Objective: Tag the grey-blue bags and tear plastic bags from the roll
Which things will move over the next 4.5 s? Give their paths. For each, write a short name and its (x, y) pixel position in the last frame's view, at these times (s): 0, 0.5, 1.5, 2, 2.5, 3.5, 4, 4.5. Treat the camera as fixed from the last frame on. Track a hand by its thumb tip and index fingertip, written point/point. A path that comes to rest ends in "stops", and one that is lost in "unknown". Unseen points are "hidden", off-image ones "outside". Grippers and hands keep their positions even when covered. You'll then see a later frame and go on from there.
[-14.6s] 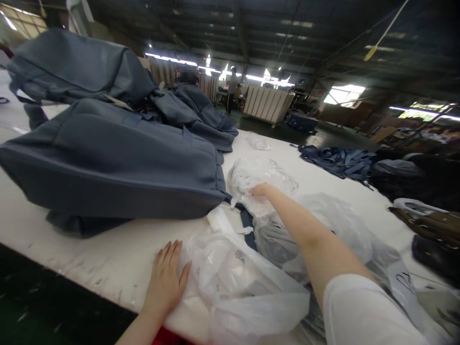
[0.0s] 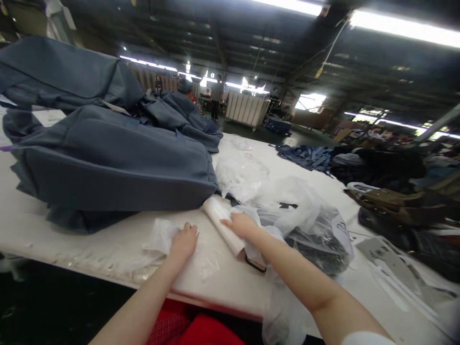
roll of white plastic bags: (225, 227) (224, 228) (223, 227) (216, 231) (213, 237) (231, 218) (231, 220) (227, 231)
crumpled white plastic bags: (161, 241) (164, 248) (170, 250) (179, 261) (130, 263) (138, 253) (141, 247) (171, 261)
left hand: (197, 234)/(195, 234) (200, 240)/(197, 239) (198, 223)/(193, 222) (191, 217)/(190, 220) (143, 224)/(139, 226) unknown

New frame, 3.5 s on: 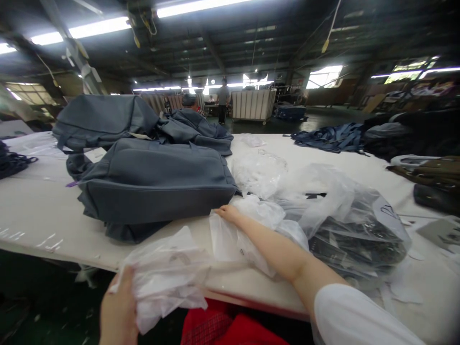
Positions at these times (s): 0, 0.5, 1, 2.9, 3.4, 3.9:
roll of white plastic bags: (255, 217) (256, 218) (254, 230) (244, 211) stops
crumpled white plastic bags: (177, 257) (179, 252) (207, 264) (199, 237) (257, 173) (255, 171)
right hand: (215, 210)/(219, 218) (210, 217)/(216, 223) (253, 226)/(256, 219) (211, 221)/(198, 219) (256, 178)/(258, 174) (253, 171)/(255, 169)

